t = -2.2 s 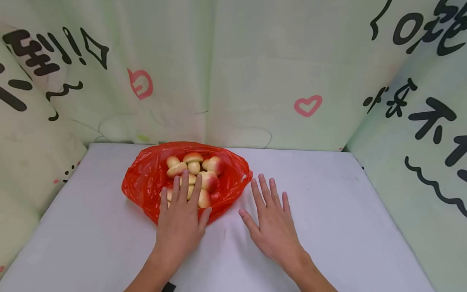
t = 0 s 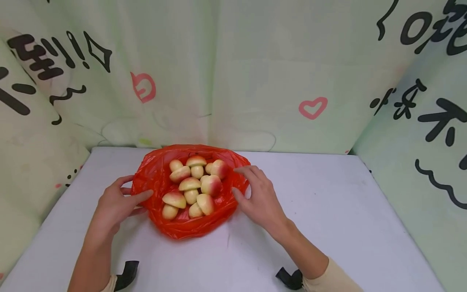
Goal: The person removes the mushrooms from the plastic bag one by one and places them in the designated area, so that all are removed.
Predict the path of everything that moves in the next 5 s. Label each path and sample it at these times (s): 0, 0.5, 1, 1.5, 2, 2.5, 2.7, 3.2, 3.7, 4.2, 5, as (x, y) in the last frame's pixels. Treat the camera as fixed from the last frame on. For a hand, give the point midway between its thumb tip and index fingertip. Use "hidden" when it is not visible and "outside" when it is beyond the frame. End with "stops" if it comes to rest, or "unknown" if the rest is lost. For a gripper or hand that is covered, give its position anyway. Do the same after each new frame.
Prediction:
red-capped toy mushroom: (202, 206) (202, 206) (202, 206) (202, 206) (201, 204) (200, 205) (201, 205) (202, 202) (209, 192) (223, 186) (260, 168)
right hand: (239, 180) (229, 180) (218, 186) (209, 198) (207, 203) (206, 204) (206, 204) (207, 199) (215, 190) (231, 182) (267, 164)

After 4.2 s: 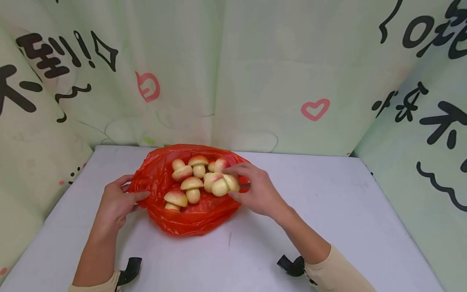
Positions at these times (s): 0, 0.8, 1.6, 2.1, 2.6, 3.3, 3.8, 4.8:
red-capped toy mushroom: (225, 185) (262, 168) (277, 172) (279, 178) (280, 178) (281, 179) stops
right hand: (233, 182) (269, 165) (283, 168) (284, 173) (285, 174) (285, 174) (284, 173) (284, 168)

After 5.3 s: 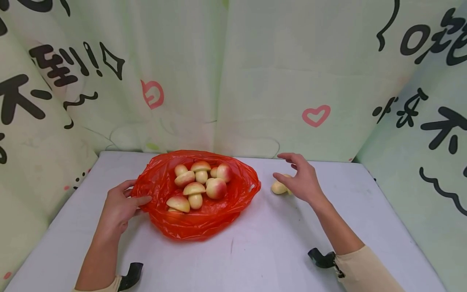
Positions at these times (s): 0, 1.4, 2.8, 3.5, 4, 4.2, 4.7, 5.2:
right hand: (282, 165) (239, 169) (203, 187) (196, 192) stops

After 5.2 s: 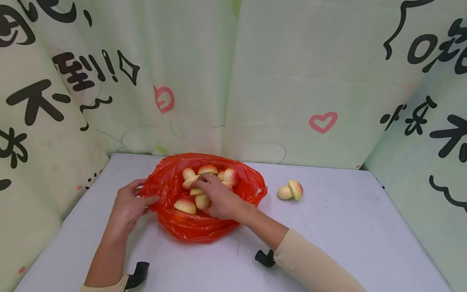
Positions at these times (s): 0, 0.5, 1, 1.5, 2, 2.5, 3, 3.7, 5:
red-capped toy mushroom: (201, 197) (206, 192) (217, 190) (232, 191) (249, 190) (264, 192) (273, 194) (284, 200) (285, 206)
right hand: (204, 197) (209, 192) (220, 190) (234, 191) (250, 190) (265, 193) (274, 195) (284, 201) (288, 205)

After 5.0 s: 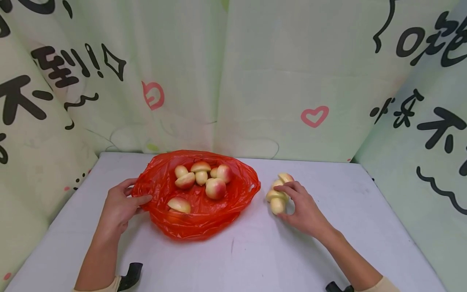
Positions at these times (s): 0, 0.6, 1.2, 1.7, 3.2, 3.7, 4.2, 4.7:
right hand: (281, 200) (286, 202) (287, 203) (289, 202) (266, 183) (253, 182) (238, 183) (222, 185)

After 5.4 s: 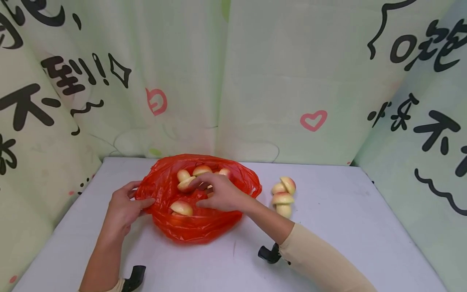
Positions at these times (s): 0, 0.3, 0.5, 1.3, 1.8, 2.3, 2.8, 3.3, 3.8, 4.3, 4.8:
red-capped toy mushroom: (182, 209) (182, 209) (182, 209) (182, 209) (181, 212) (181, 213) (184, 211) (187, 209) (193, 204) (200, 200) (212, 199)
right hand: (199, 194) (193, 198) (190, 201) (188, 210) (187, 211) (188, 212) (191, 211) (192, 209) (195, 203) (203, 198) (217, 196)

